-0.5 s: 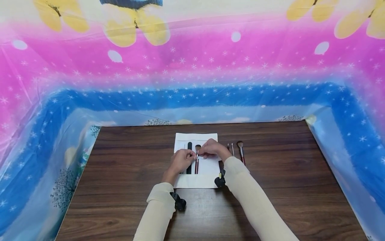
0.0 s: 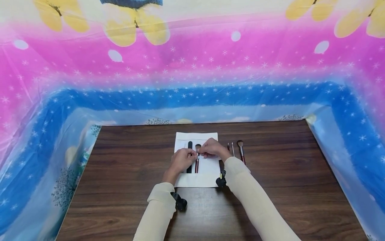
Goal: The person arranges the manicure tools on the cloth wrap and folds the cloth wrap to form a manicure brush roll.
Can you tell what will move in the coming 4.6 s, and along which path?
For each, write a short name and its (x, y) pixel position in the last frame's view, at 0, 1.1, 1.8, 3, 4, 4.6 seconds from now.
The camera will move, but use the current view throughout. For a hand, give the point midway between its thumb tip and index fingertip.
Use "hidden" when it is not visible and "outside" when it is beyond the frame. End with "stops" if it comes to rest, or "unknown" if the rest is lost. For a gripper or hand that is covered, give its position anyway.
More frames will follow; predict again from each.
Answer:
red-handled fluffy brush: (242, 153) (242, 153) (242, 153) (243, 156) (237, 145) (220, 141)
right hand: (196, 151) (208, 139) (236, 136) (235, 150) (232, 138) (217, 133)

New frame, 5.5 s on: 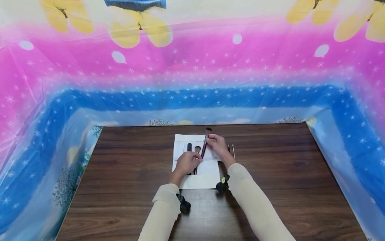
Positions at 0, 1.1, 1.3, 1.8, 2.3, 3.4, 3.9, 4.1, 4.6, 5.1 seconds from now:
red-handled fluffy brush: (205, 143) (204, 155) (204, 157) stops
silver cuticle pusher: (233, 151) (233, 151) (233, 151) (233, 151) (233, 151) (233, 151) (233, 151) (233, 151) (247, 159) (246, 157)
right hand: (203, 137) (201, 149) (200, 152) (202, 155) (203, 152) (230, 136) (230, 152) stops

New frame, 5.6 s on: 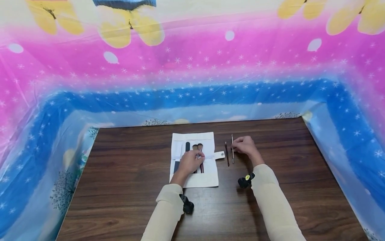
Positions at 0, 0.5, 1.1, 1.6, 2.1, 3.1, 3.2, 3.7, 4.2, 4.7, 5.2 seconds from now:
silver cuticle pusher: (232, 148) (230, 140) (216, 139) (208, 140) (206, 143) (206, 149) (206, 149) (206, 153) (206, 159) stops
right hand: (227, 142) (224, 135) (212, 134) (205, 134) (202, 138) (201, 139) (202, 138) (202, 142) (203, 147) (202, 149) (213, 139)

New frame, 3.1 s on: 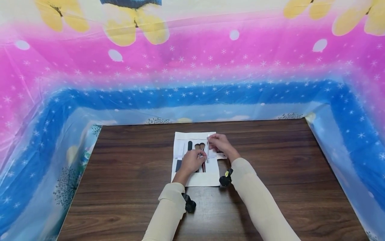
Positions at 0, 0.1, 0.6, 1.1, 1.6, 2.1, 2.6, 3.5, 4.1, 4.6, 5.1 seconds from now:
silver cuticle pusher: (208, 149) (208, 149) (208, 152) (208, 158) stops
thin red manicure tool: (230, 156) (230, 156) (230, 156) (230, 156) (230, 156) (230, 156) (230, 156) (230, 155) (229, 140) (225, 135) (214, 144)
right hand: (204, 138) (204, 137) (205, 141) (205, 146) (205, 149) (215, 139) (224, 146) (224, 148) (224, 135) (220, 130) (210, 138)

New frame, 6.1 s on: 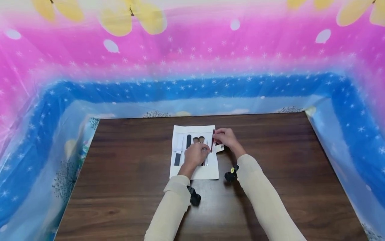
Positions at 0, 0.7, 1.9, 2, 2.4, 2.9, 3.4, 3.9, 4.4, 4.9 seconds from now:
white cloth wrap: (194, 153) (194, 152) (194, 153) (194, 153) (194, 153) (195, 154) (194, 154) (196, 155) (204, 154) (212, 150)
red-handled fluffy brush: (196, 150) (196, 150) (196, 150) (196, 150) (196, 150) (196, 150) (196, 150) (196, 153) (205, 151) (213, 145)
red-handled fluffy brush: (202, 151) (202, 151) (202, 151) (202, 151) (202, 151) (202, 151) (202, 151) (203, 152) (210, 149) (215, 141)
silver cuticle pusher: (207, 153) (207, 153) (207, 153) (207, 153) (207, 153) (207, 153) (207, 153) (208, 155) (215, 149) (218, 139)
thin red manicure tool: (212, 141) (213, 143) (212, 152) (212, 152) (212, 153) (212, 153) (212, 153) (213, 153) (219, 145) (220, 134)
left hand: (206, 150) (205, 149) (205, 149) (205, 149) (205, 149) (179, 131) (175, 125) (175, 128) (174, 138) (180, 151)
right hand: (208, 135) (208, 137) (209, 141) (208, 142) (208, 143) (215, 144) (215, 162) (212, 173) (227, 159) (235, 137)

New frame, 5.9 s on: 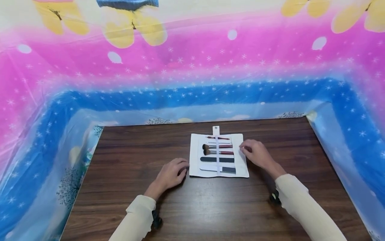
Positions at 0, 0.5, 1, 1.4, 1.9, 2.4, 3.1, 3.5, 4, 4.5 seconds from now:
left hand: (186, 165) (190, 167) (190, 167) (190, 167) (191, 165) (192, 166) (189, 164) (189, 160) (190, 153) (192, 160)
right hand: (234, 146) (237, 169) (237, 168) (238, 168) (237, 165) (237, 167) (238, 159) (239, 155) (233, 150) (232, 155)

